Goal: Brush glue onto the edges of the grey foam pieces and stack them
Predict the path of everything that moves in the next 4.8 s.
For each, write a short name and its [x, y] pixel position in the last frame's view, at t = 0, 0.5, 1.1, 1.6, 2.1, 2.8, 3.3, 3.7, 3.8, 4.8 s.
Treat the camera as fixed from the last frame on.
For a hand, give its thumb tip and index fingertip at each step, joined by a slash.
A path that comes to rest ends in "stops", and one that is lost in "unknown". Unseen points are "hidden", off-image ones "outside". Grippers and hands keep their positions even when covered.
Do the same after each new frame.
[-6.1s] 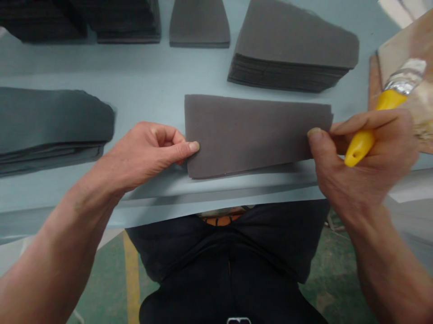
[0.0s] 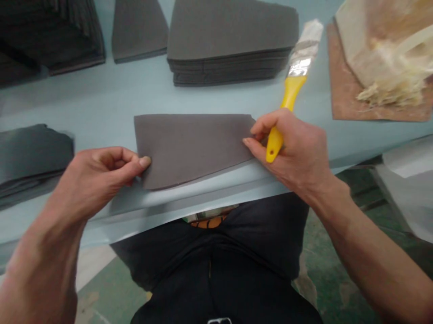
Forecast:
yellow-handled glue brush: [292, 90] [294, 93] [285, 103] [272, 107] [262, 101] [230, 123] [224, 124] stops
grey foam piece: [194, 148] [191, 148] [185, 150] [191, 148] [187, 149] [191, 151] stops
left hand: [147, 162]/[135, 173] [149, 162]/[139, 175] [148, 164]/[143, 172] [144, 160]/[169, 137] [156, 158]/[180, 139] [152, 163]/[179, 140] [194, 154]/[194, 126] [203, 164]/[194, 124] [206, 167]/[195, 124] [217, 182]/[190, 126]
right hand: [247, 141]/[251, 137] [248, 141]/[253, 136] [247, 138]/[243, 144] [250, 137]/[240, 146] [230, 140]/[224, 144] [206, 156]/[205, 150] [205, 154]/[204, 148] [207, 154]/[204, 149] [206, 154]/[204, 149] [201, 163]/[205, 149]

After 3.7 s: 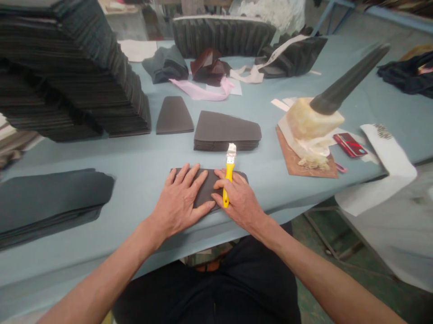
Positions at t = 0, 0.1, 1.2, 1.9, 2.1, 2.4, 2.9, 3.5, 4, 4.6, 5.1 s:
yellow-handled glue brush: [229, 174] [230, 174] [229, 173] [254, 169] [263, 173] [246, 181] [195, 192] [77, 180] outside [168, 76] [272, 161]
dark blue-grey foam piece: [49, 196] [49, 196] [49, 196] [49, 196] [61, 199] [64, 198] [56, 199] [109, 198] [94, 195] [167, 164] [215, 182]
left hand: [213, 202]/[208, 173] [215, 204]/[208, 174] [223, 216]/[204, 174] [118, 203]/[102, 183] [86, 212]/[74, 194] [82, 205]/[76, 196] [50, 199]/[64, 205] [73, 226]/[74, 219] [30, 219]/[64, 193] [107, 201]/[127, 188] [180, 191]/[166, 200]
right hand: [215, 194]/[214, 191] [215, 194]/[214, 191] [210, 201]/[214, 191] [224, 203]/[232, 188] [233, 202]/[241, 190] [220, 211]/[229, 199] [174, 222]/[180, 216] [42, 208]/[63, 200] [8, 200]/outside [155, 129]/[158, 126] [247, 172]/[257, 173]

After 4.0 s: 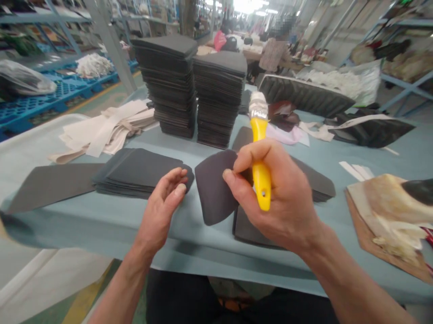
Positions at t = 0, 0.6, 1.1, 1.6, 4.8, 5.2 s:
yellow-handled glue brush: [260, 146] [424, 153] [379, 224] [358, 225] [360, 231] [395, 212]
dark blue-grey foam piece: [220, 184] [277, 186] [292, 217] [284, 221] [270, 222] [303, 205]
left hand: [184, 183]/[181, 170] [245, 196]/[233, 188] [267, 209]/[247, 211] [262, 212]/[242, 216] unknown
right hand: [231, 175]/[239, 177] [343, 168]/[369, 172] [335, 222]/[350, 229] [317, 226]/[336, 231] [329, 229]/[335, 235] [362, 211]/[366, 215]

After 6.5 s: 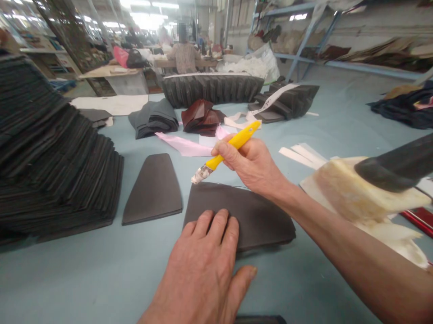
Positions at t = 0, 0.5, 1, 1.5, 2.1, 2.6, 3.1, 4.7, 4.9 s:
yellow-handled glue brush: [227, 152] [224, 162] [225, 162] [252, 165] [297, 174] [339, 186] [414, 185] [291, 255] [320, 242]
left hand: [250, 263]/[237, 222] [250, 263]/[238, 223] [252, 262]/[238, 224] [246, 261]/[237, 224] [253, 269]/[235, 221] [250, 270]/[232, 222] [246, 247]/[236, 224] [223, 203]/[228, 201] [223, 204]/[223, 198]
right hand: [215, 141]/[218, 164] [209, 159]/[212, 170] [209, 164]/[213, 172] [235, 171]/[235, 176] [278, 179]/[271, 185] [317, 190]/[305, 195] [355, 185]/[343, 199] [248, 259]/[251, 260] [276, 243]/[273, 248]

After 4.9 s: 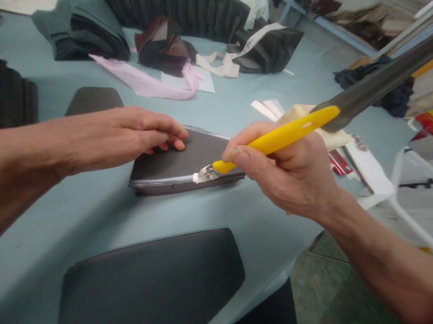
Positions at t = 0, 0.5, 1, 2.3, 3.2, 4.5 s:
yellow-handled glue brush: [260, 148] [307, 142] [376, 115] [352, 153] [386, 187] [389, 214]
grey foam piece: [186, 157] [186, 157] [186, 157] [186, 157] [197, 149] [195, 147]
right hand: [218, 150]/[220, 168] [272, 142]/[268, 157] [309, 121]/[304, 148] [323, 140]/[303, 154] [386, 171]/[333, 177] [400, 209]/[362, 202]

